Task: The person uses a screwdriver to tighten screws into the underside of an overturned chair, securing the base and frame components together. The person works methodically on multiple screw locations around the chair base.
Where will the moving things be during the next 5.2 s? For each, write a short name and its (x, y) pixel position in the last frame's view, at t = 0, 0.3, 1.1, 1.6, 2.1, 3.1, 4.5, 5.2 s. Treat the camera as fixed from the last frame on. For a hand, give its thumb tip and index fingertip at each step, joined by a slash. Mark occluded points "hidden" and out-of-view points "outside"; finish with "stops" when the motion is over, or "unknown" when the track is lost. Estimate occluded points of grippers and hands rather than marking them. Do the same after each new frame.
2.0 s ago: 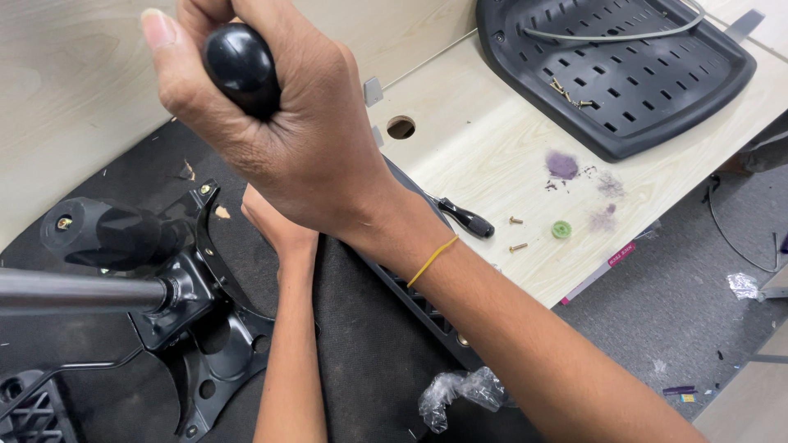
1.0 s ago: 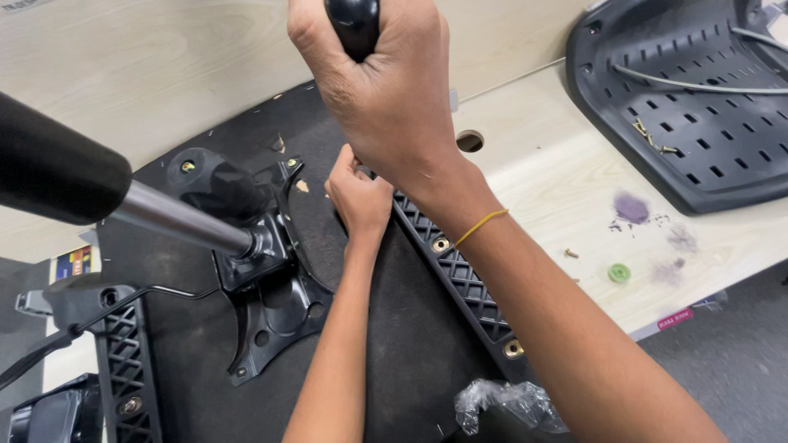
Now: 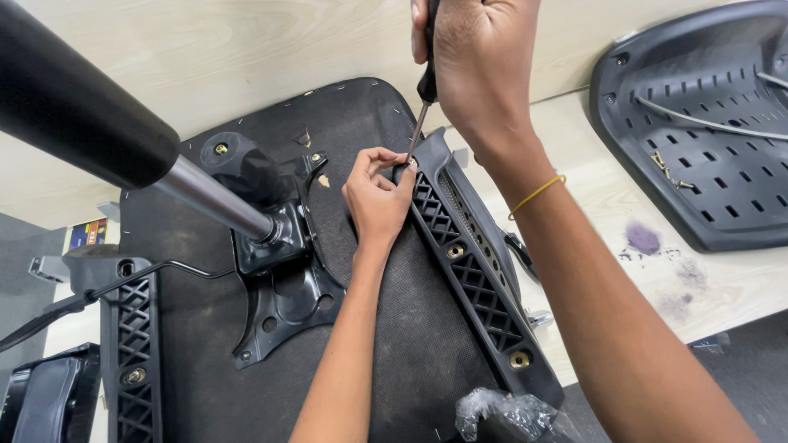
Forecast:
long black-handled screwdriver: (428, 76) (449, 76) (464, 18) (418, 14) (355, 23) (446, 12) (467, 81) (481, 25)
right hand: outside/(425, 29) outside/(453, 25) outside/(415, 39) outside/(369, 23) outside/(318, 45) outside outside/(481, 20) outside

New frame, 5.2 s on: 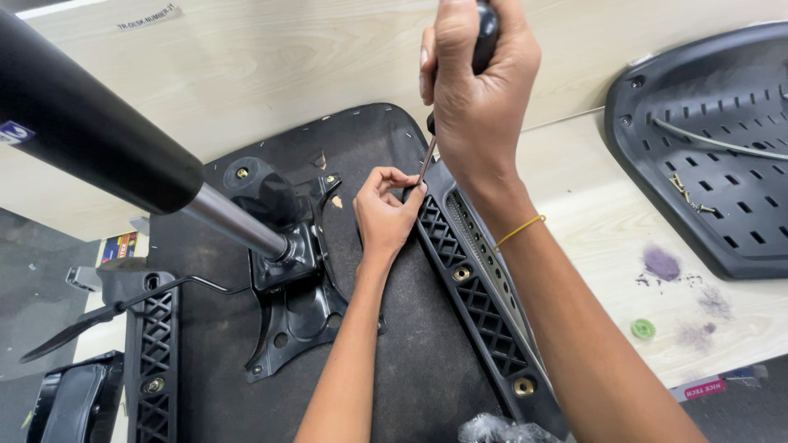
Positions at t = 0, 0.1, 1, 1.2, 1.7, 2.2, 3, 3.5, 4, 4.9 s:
long black-handled screwdriver: (468, 68) (460, 43) (388, 9) outside (398, 22) (344, 83) (432, 41) (459, 28) (458, 18) (408, 44)
left hand: (423, 184)/(407, 180) (422, 184)/(406, 180) (418, 179)/(402, 188) (417, 179)/(400, 189) (419, 185)/(404, 188) (429, 190)/(417, 195) (424, 189)/(418, 189) (427, 191)/(420, 181) (427, 188)/(411, 187) (433, 196)/(415, 199)
right hand: (451, 3)/(438, 21) outside/(416, 11) outside/(352, 11) outside/(374, 9) outside/(366, 18) (296, 48)/(305, 76) outside/(384, 35) outside/(408, 27) outside/(411, 8) outside/(370, 33)

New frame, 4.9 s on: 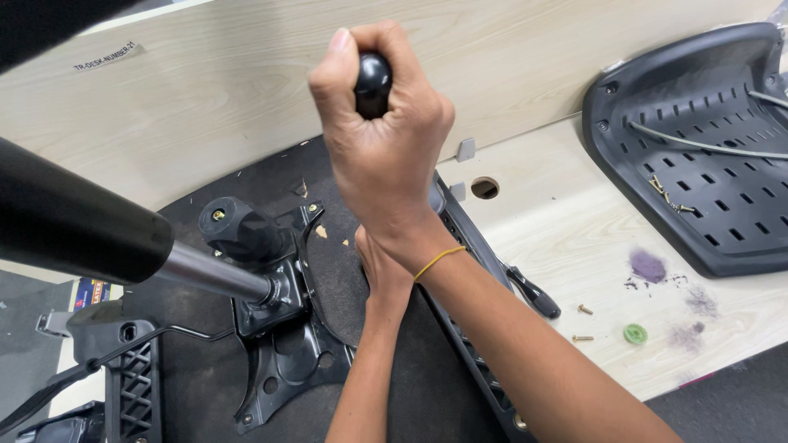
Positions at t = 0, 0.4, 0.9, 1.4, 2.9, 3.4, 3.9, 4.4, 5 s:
long black-handled screwdriver: (372, 86) (345, 103) (358, 121) (353, 137) (386, 42) (335, 71) (344, 72) (363, 39) (376, 35)
left hand: (417, 216)/(399, 221) (417, 224)/(398, 225) (421, 224)/(404, 226) (422, 225)/(405, 222) (408, 208)/(386, 217) (405, 205)/(387, 213) (409, 209)/(403, 202) (410, 207)/(400, 205) (409, 209)/(401, 210)
right hand: (329, 43)/(332, 77) (303, 62)/(312, 104) (318, 78)/(324, 115) (307, 96)/(315, 129) (335, 3)/(354, 60) (283, 35)/(296, 79) (280, 40)/(292, 66) (306, 3)/(342, 72) outside/(348, 63)

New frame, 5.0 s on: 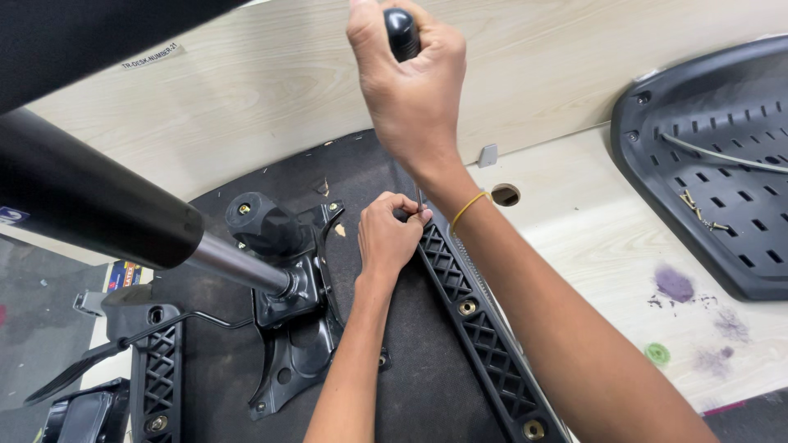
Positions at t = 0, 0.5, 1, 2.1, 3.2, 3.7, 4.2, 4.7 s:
long black-handled screwdriver: (403, 39) (358, 81) (337, 108) (374, 87) (368, 87) (372, 87) (379, 90) (422, 86)
right hand: outside/(375, 66) (310, 52)/(329, 109) (289, 83)/(309, 134) (324, 62)/(350, 122) (314, 66)/(344, 127) (321, 69)/(352, 127) (327, 76)/(356, 131) (373, 66)/(399, 125)

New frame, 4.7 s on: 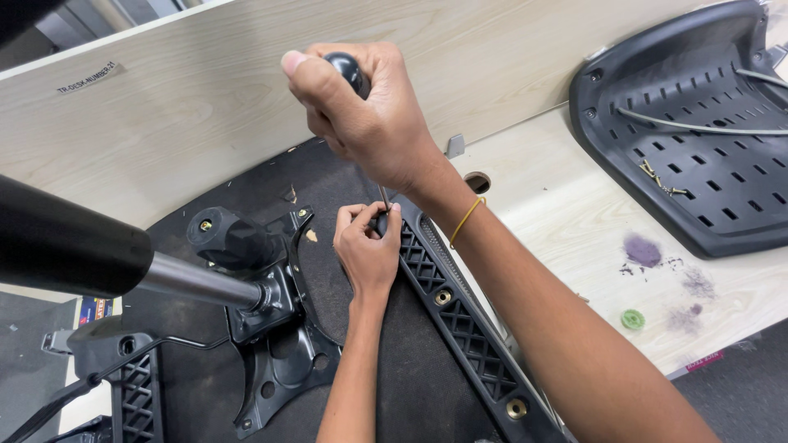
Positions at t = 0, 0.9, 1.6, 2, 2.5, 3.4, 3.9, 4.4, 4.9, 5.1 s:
long black-handled screwdriver: (351, 81) (292, 81) (285, 85) (302, 55) (337, 42) (270, 157) (287, 120) (351, 62) (265, 74) (252, 94)
left hand: (395, 208)/(387, 204) (399, 213)/(382, 210) (391, 215)/(379, 224) (387, 211)/(379, 211) (387, 204)/(375, 202) (401, 228)/(395, 198) (395, 216)/(381, 214) (383, 206)/(369, 214) (390, 205)/(365, 202) (388, 206)/(368, 210)
right hand: (295, 65)/(335, 124) (222, 47)/(252, 106) (225, 66)/(265, 128) (235, 22)/(258, 44) (284, 9)/(307, 44) (221, 113)/(234, 126) (238, 82)/(251, 123) (307, 7)/(317, 68) (204, 33)/(240, 73) (187, 54)/(227, 95)

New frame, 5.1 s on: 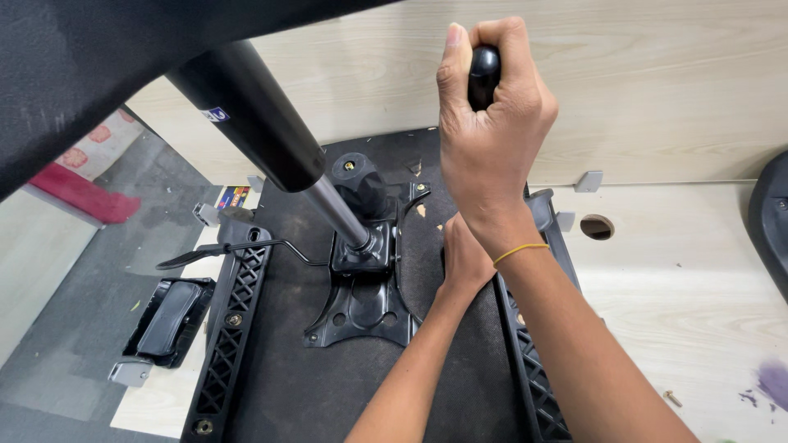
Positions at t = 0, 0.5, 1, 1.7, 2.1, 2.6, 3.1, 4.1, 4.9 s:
long black-handled screwdriver: (483, 79) (509, 94) (515, 193) (497, 245) (515, 264) (550, 296) (629, 290) (565, 164) (522, 151)
left hand: (518, 221)/(496, 217) (517, 224)/(494, 202) (472, 225)/(456, 226) (450, 315)/(449, 311) (463, 327)/(460, 321) (485, 334)/(476, 332) (484, 327)/(476, 323) (503, 220)/(490, 208) (496, 211)/(481, 211)
right hand: (454, 32)/(461, 73) (482, 44)/(480, 73) (554, 126)/(530, 168) (521, 200)/(519, 223) (547, 208)/(543, 237) (688, 275)/(590, 285) outside/(669, 247) (658, 70)/(596, 113) (575, 39)/(551, 87)

